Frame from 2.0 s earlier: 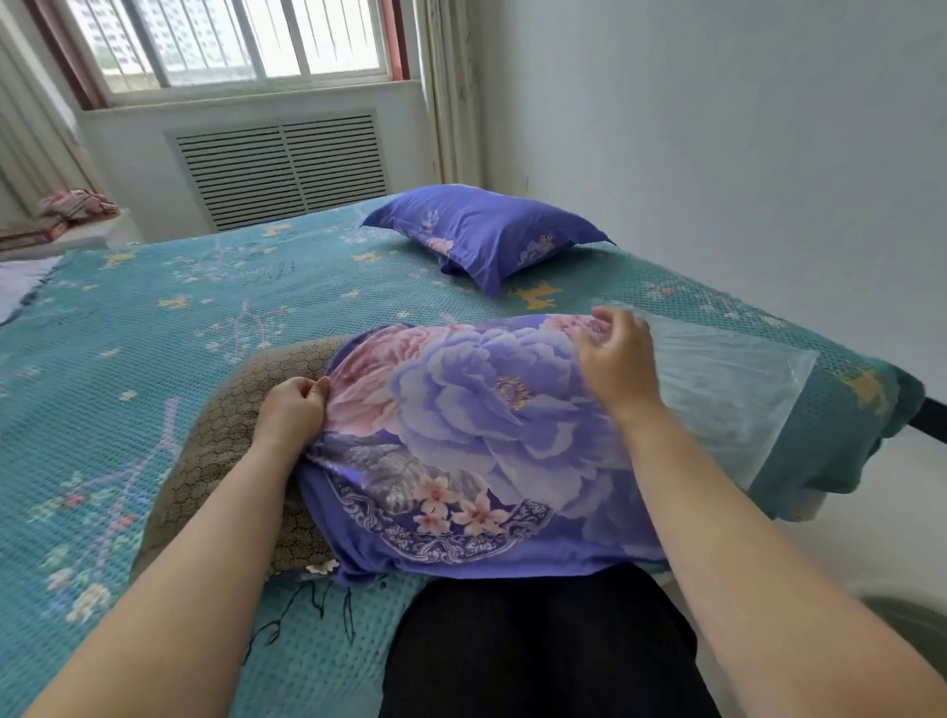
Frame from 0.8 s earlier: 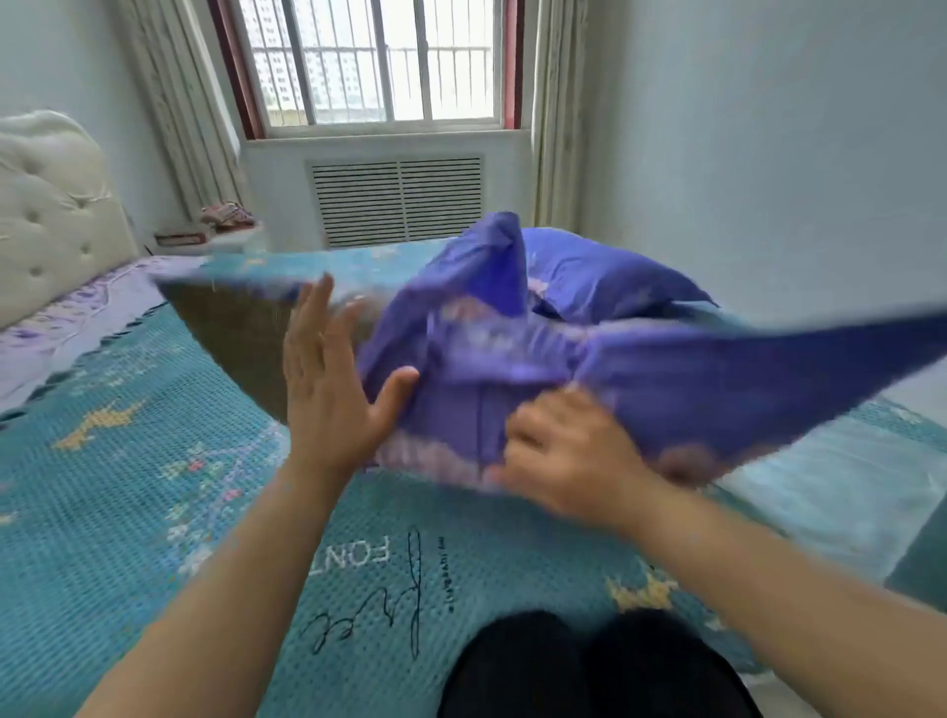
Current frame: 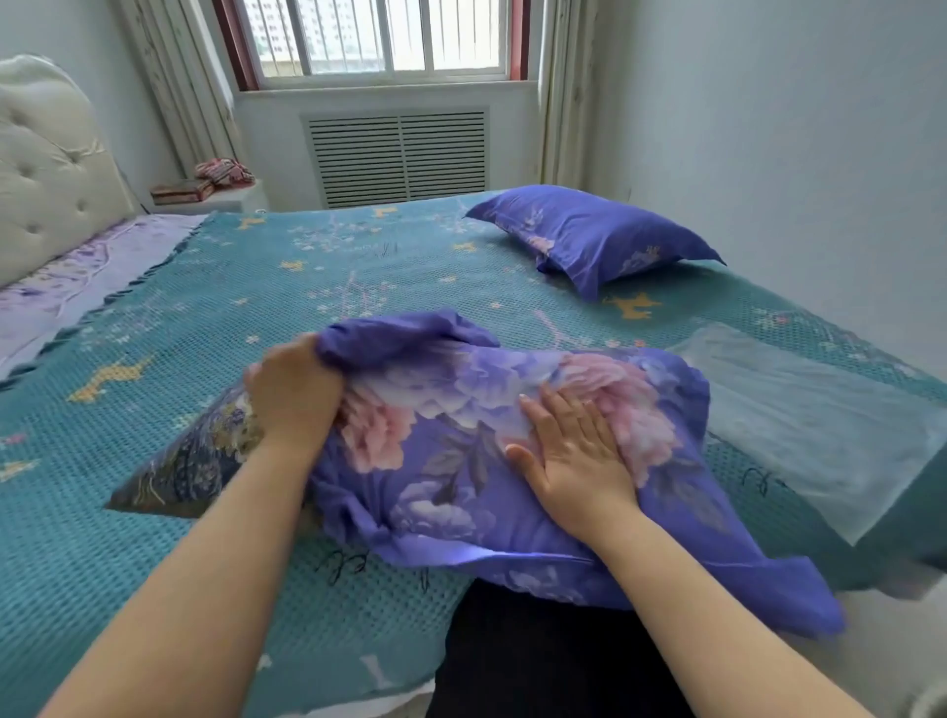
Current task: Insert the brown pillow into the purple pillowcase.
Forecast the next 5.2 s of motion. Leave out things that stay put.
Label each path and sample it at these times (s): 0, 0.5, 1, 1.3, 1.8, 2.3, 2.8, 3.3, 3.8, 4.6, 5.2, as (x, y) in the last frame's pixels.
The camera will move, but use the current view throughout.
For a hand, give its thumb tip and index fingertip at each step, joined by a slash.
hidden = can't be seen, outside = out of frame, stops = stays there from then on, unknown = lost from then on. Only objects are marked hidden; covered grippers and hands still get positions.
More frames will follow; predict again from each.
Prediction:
brown patterned pillow: (200, 459) (179, 482) (420, 459) (502, 476) (490, 499) (511, 537) (486, 524) (471, 517) (481, 477) (520, 465) (343, 506)
purple floral pillowcase: (503, 452) (482, 444) (480, 299) (485, 312) (502, 311) (516, 314) (440, 335) (458, 342) (470, 323) (506, 337) (504, 396)
left hand: (324, 368)/(324, 360) (305, 389)/(292, 403) (346, 354)/(372, 355) (480, 385)/(482, 378) (432, 361)/(425, 359) (412, 419)/(408, 434) (430, 415)/(417, 414) (386, 431)/(367, 404) (403, 378)/(387, 368) (400, 410)/(407, 395) (451, 525)/(432, 529)
right hand: (504, 439)/(518, 406) (565, 403)/(656, 389) (465, 250)/(468, 273) (467, 384)/(482, 366) (512, 404)/(521, 394) (525, 380)/(542, 442) (474, 392)/(473, 394) (517, 434)/(532, 414) (577, 378)/(594, 387) (673, 406)/(655, 382) (656, 551)/(640, 551)

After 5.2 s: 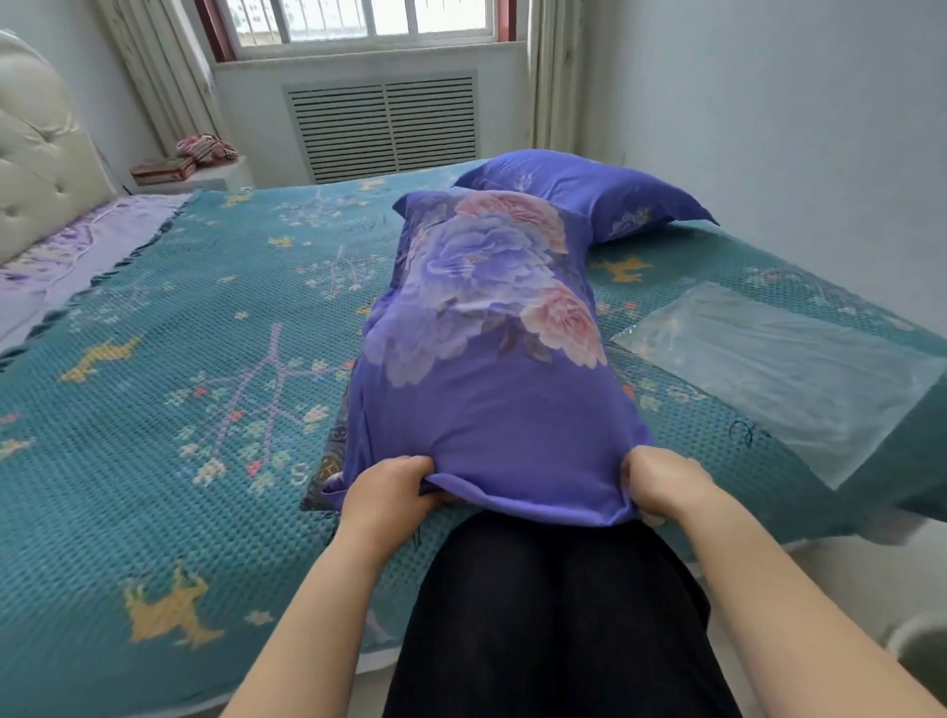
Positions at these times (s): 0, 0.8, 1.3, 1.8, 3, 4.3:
brown patterned pillow: (331, 466) hidden hidden hidden (402, 346) (452, 407)
purple floral pillowcase: (488, 355) (467, 368) (457, 371) (451, 369) (412, 281) (435, 301)
left hand: (439, 481)/(420, 485) (323, 419)/(331, 442) (303, 498)/(298, 517) (452, 476)/(405, 404) (361, 352)/(337, 304) (360, 394)/(343, 368)
right hand: (640, 499)/(625, 500) (451, 462)/(464, 382) (431, 479)/(443, 398) (519, 383)/(559, 341) (432, 355)/(431, 360) (453, 339)/(457, 280)

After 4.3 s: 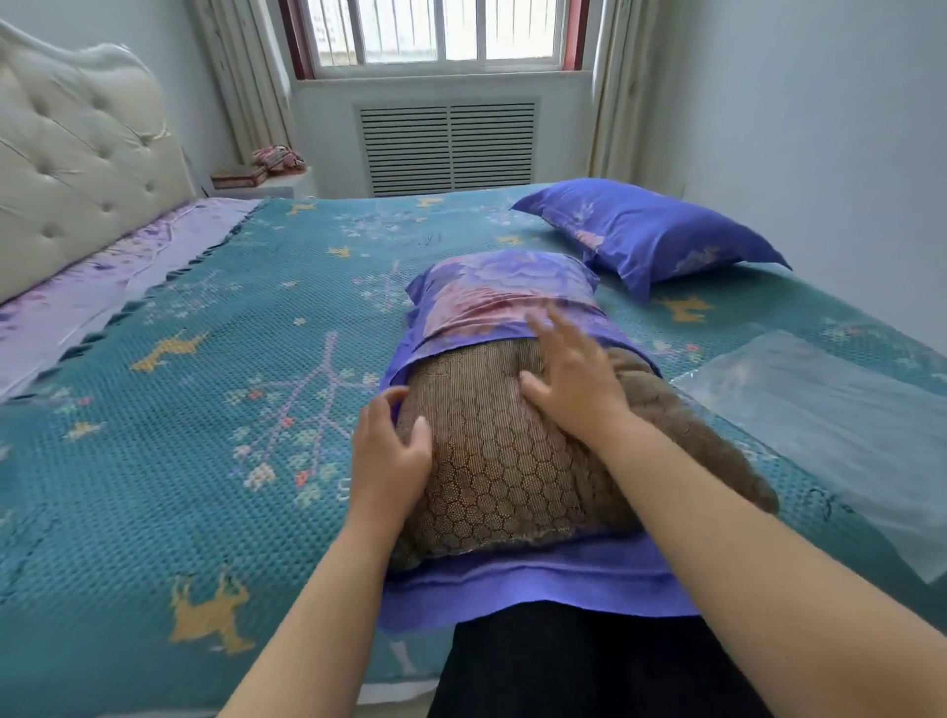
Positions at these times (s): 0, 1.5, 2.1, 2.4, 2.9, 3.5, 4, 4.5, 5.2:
brown patterned pillow: (511, 444) (545, 505) (528, 467) (566, 448) (590, 425) (640, 433) (554, 424) (537, 387) (547, 387)
purple floral pillowcase: (503, 333) (521, 346) (527, 347) (522, 347) (528, 339) (526, 359) (529, 410) (535, 439) (539, 440)
left hand: (420, 420)/(404, 392) (442, 401)/(438, 441) (444, 448)/(420, 427) (419, 465)/(437, 470) (460, 392)/(485, 374) (514, 355)/(519, 340) (483, 345)/(463, 331) (456, 460)/(455, 456) (547, 515)/(517, 485)
right hand: (518, 373)/(527, 314) (618, 405)/(629, 421) (544, 435)/(523, 389) (459, 557)/(461, 434) (509, 460)/(528, 443) (513, 446)/(544, 357) (521, 424)/(510, 342) (536, 381)/(529, 311) (538, 375)/(529, 312)

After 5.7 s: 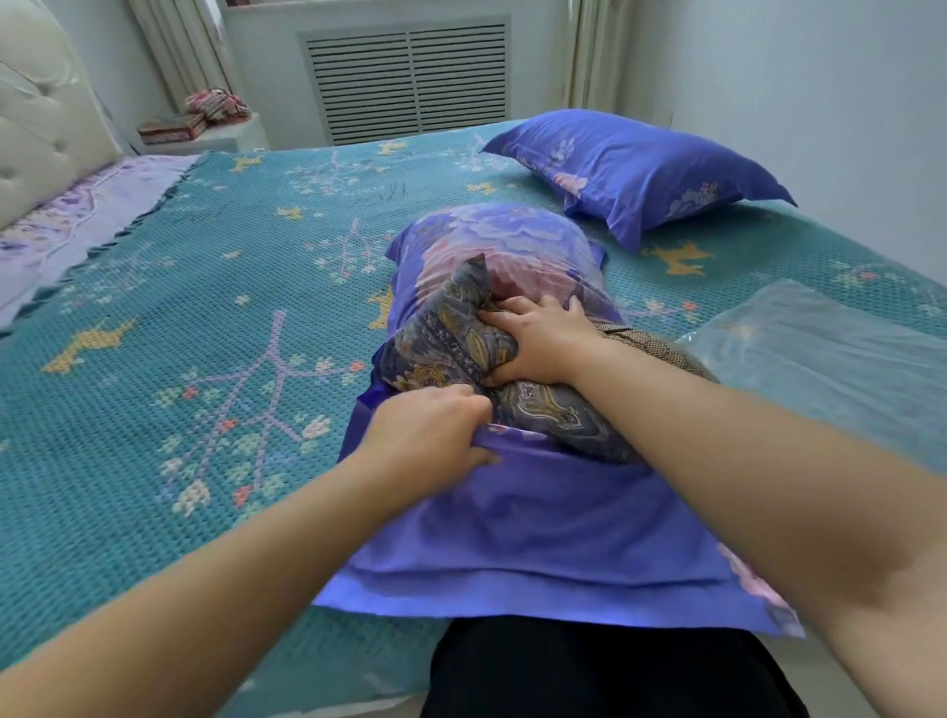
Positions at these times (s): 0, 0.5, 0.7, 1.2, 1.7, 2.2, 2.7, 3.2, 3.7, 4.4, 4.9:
brown patterned pillow: (518, 388) (605, 446) (601, 454) (630, 430) (608, 448) (632, 449) (583, 423) (525, 415) (543, 410) (535, 362) (505, 330)
purple floral pillowcase: (518, 437) (510, 387) (508, 390) (506, 386) (510, 377) (522, 376) (525, 372) (493, 398) (499, 396) (508, 399) (503, 393)
left hand: (499, 442)/(478, 423) (480, 346)/(501, 333) (493, 366)/(491, 378) (498, 381)/(519, 319) (500, 365)/(532, 309) (566, 429)/(620, 437) (519, 431)/(531, 431) (466, 391)/(517, 353) (491, 387)/(510, 375) (499, 407)/(515, 397) (419, 356)/(447, 344)
right hand: (482, 385)/(477, 309) (510, 411)/(491, 366) (523, 410)/(512, 408) (501, 451)/(547, 450) (620, 547)/(681, 431) (661, 540)/(750, 444) (647, 437)/(650, 378) (511, 352)/(493, 322) (573, 339)/(577, 301) (605, 328)/(607, 326) (525, 384)/(544, 326)

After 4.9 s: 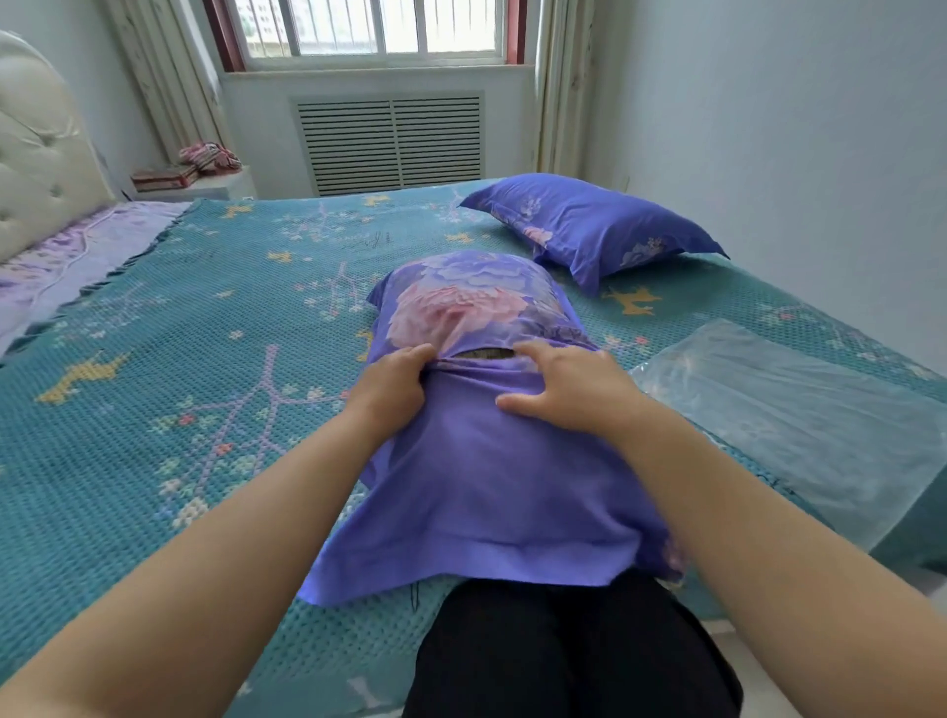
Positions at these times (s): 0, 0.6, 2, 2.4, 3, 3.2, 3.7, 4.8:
brown patterned pillow: (482, 354) (493, 354) (506, 367) (492, 377) (493, 372) (497, 378) (491, 376) hidden
purple floral pillowcase: (481, 407) (503, 412) (494, 418) (493, 419) (487, 408) (491, 413) (493, 415) (539, 431)
left hand: (409, 377)/(433, 368) (439, 392)/(449, 371) (582, 486)/(569, 451) (559, 479)/(556, 476) (521, 432)/(518, 464) (529, 445)/(525, 450) (526, 439)/(524, 448) (575, 357)/(581, 343)
right hand: (499, 397)/(514, 350) (634, 464)/(634, 477) (625, 510)/(605, 510) (598, 474)/(587, 464) (586, 516)/(578, 499) (614, 552)/(626, 540) (593, 602)/(587, 550) (671, 573)/(663, 581)

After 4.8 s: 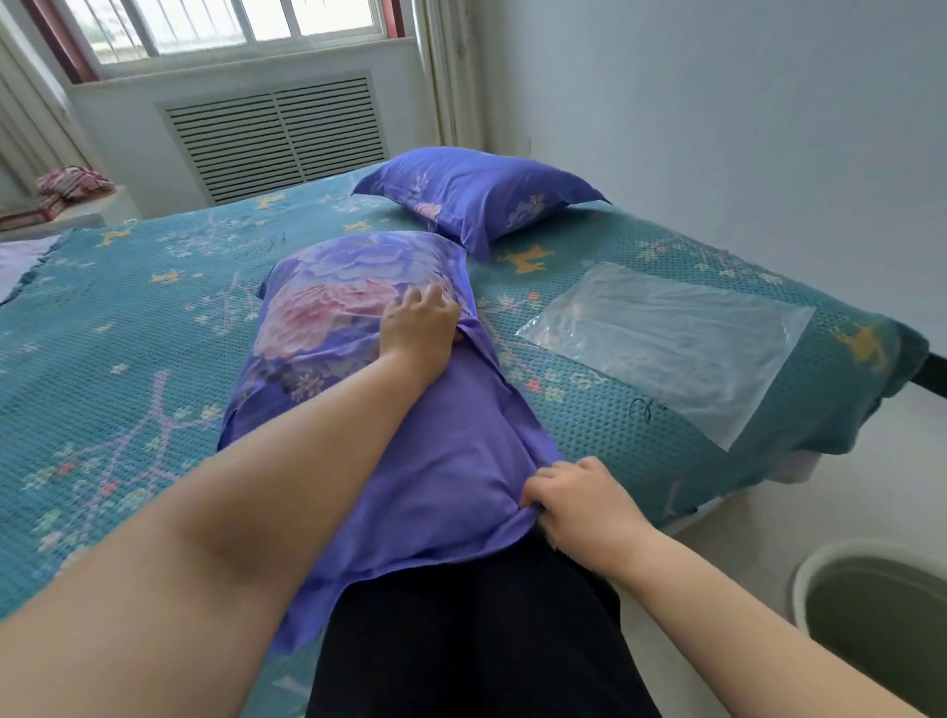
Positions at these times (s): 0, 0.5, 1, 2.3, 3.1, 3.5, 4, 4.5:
purple floral pillowcase: (407, 400) (403, 398) (364, 392) (348, 392) (360, 390) (362, 396) (362, 397) (332, 415)
left hand: (439, 322)/(445, 307) (437, 331)/(427, 333) (282, 423)/(251, 414) (311, 453)/(311, 440) (329, 403)/(323, 410) (395, 535)/(347, 448) (321, 543)/(323, 521) (281, 571)/(288, 546)
right hand: (536, 503)/(534, 513) (454, 513)/(490, 492) (482, 396)/(493, 398) (326, 400)/(349, 400) (367, 401)/(377, 399) (361, 409)/(367, 424) (329, 400)/(348, 393) (295, 391)/(322, 380)

